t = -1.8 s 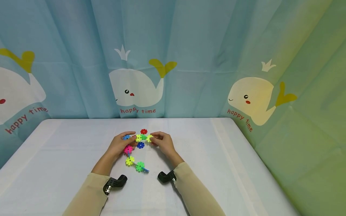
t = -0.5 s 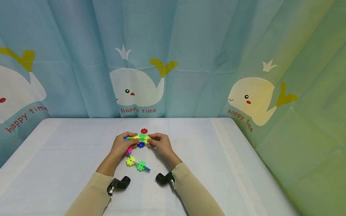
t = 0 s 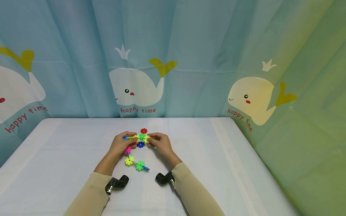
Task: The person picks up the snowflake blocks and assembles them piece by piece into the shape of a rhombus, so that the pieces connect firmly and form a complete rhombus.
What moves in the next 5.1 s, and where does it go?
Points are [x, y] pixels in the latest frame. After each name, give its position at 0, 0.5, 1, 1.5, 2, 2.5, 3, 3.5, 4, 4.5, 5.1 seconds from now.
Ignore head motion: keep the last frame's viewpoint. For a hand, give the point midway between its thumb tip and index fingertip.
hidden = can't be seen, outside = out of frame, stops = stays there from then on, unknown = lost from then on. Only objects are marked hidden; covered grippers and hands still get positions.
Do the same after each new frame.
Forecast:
chain of colorful snowflake blocks: [128, 150] [127, 149] [121, 148] [118, 147] [119, 147] [122, 147] [125, 148] [124, 148] [126, 151] [129, 158] [131, 160]
yellow snowflake block: [146, 139] [145, 138] [140, 136] [136, 134] [136, 135] [140, 135] [143, 136] [143, 136] [142, 136] [140, 137] [139, 137]
dark blue snowflake block: [141, 145] [141, 145] [141, 145] [140, 144] [142, 144] [146, 138] [150, 135] [149, 136] [148, 137] [146, 138] [145, 138]
left hand: [143, 136] [142, 135] [135, 134] [132, 133] [132, 133] [135, 134] [137, 131] [136, 131] [137, 133] [140, 137] [142, 135]
right hand: [154, 137] [155, 137] [151, 140] [147, 145] [149, 145] [154, 137] [159, 135] [157, 136] [157, 137] [154, 139] [154, 139]

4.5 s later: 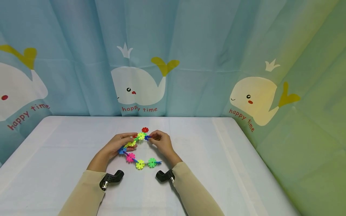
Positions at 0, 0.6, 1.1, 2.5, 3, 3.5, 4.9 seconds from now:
yellow snowflake block: [141, 136] [141, 136] [140, 137] [142, 138] [143, 138] [141, 138] [132, 138]
dark blue snowflake block: [147, 137] [147, 138] [146, 138] [146, 137] [146, 138] [146, 137] [138, 136]
right hand: [156, 138] [155, 138] [155, 138] [155, 137] [155, 138] [155, 137] [155, 129]

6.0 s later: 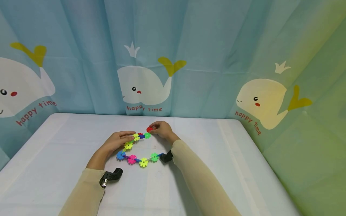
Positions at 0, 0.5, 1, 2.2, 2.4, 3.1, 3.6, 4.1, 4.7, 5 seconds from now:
red snowflake block: [150, 130] [153, 130] [156, 134] [152, 138] [151, 137] [150, 139] stops
left hand: [142, 135] [142, 135] [143, 134] [146, 135] [146, 136] [146, 136] [147, 136] stops
right hand: [156, 130] [159, 130] [162, 133] [159, 135] [158, 135] stops

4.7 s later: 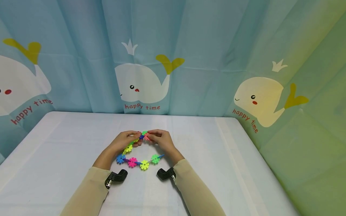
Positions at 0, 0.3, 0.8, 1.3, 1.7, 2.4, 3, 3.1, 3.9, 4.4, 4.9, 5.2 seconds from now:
yellow snowflake block: [136, 140] [135, 139] [135, 138] [134, 140] [132, 139] [126, 137] [126, 137] [127, 138] stops
dark blue snowflake block: [142, 137] [142, 137] [142, 138] [140, 137] [138, 135] [131, 133] [132, 133] [132, 133] [133, 133] [133, 133] stops
red snowflake block: [146, 138] [146, 138] [146, 138] [145, 137] [142, 134] [135, 132] [136, 131] [136, 131] [137, 132] [138, 132] stops
left hand: [147, 134] [147, 135] [148, 135] [146, 133] [143, 132] [135, 130] [136, 130] [136, 130] [138, 131] [138, 130] [141, 132] [142, 132]

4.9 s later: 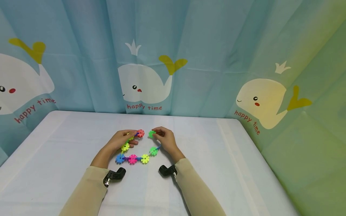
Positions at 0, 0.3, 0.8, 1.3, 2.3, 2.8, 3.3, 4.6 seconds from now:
chain of colorful snowflake blocks: [133, 160] [134, 160] [134, 160] [134, 160] [134, 161] [133, 161] [133, 162] [126, 158]
yellow snowflake block: [130, 137] [131, 138] [132, 137] [132, 135] [132, 136] [132, 136] [132, 136] [122, 133]
dark blue snowflake block: [136, 134] [138, 135] [138, 135] [139, 134] [139, 135] [138, 136] [138, 136] [129, 131]
green snowflake block: [152, 134] [151, 134] [151, 135] [150, 134] [150, 134] [149, 135] [149, 135] [140, 131]
left hand: [143, 132] [144, 132] [145, 131] [148, 133] [150, 134] [150, 135] [149, 135] [139, 130]

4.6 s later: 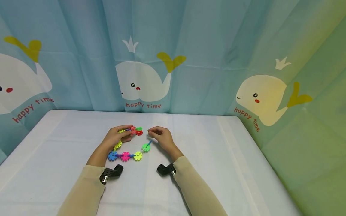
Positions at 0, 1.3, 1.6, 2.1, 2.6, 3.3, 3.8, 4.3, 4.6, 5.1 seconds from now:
chain of colorful snowflake blocks: [125, 157] [122, 155] [123, 156] [124, 155] [131, 157] [135, 158] stops
red snowflake block: [133, 130] [129, 129] [129, 129] [130, 130] [138, 131] [142, 132] [142, 131] [142, 133] stops
green snowflake block: [139, 129] [135, 128] [135, 128] [136, 128] [143, 129] [148, 130] stops
red snowflake block: [139, 133] [139, 132] [140, 132] [147, 129] [153, 128] stops
left hand: [138, 129] [133, 127] [134, 127] [135, 126] [142, 128] [147, 129] [147, 129] [149, 130] stops
right hand: [155, 132] [146, 132] [147, 132] [153, 128] [160, 127] [161, 127] stops

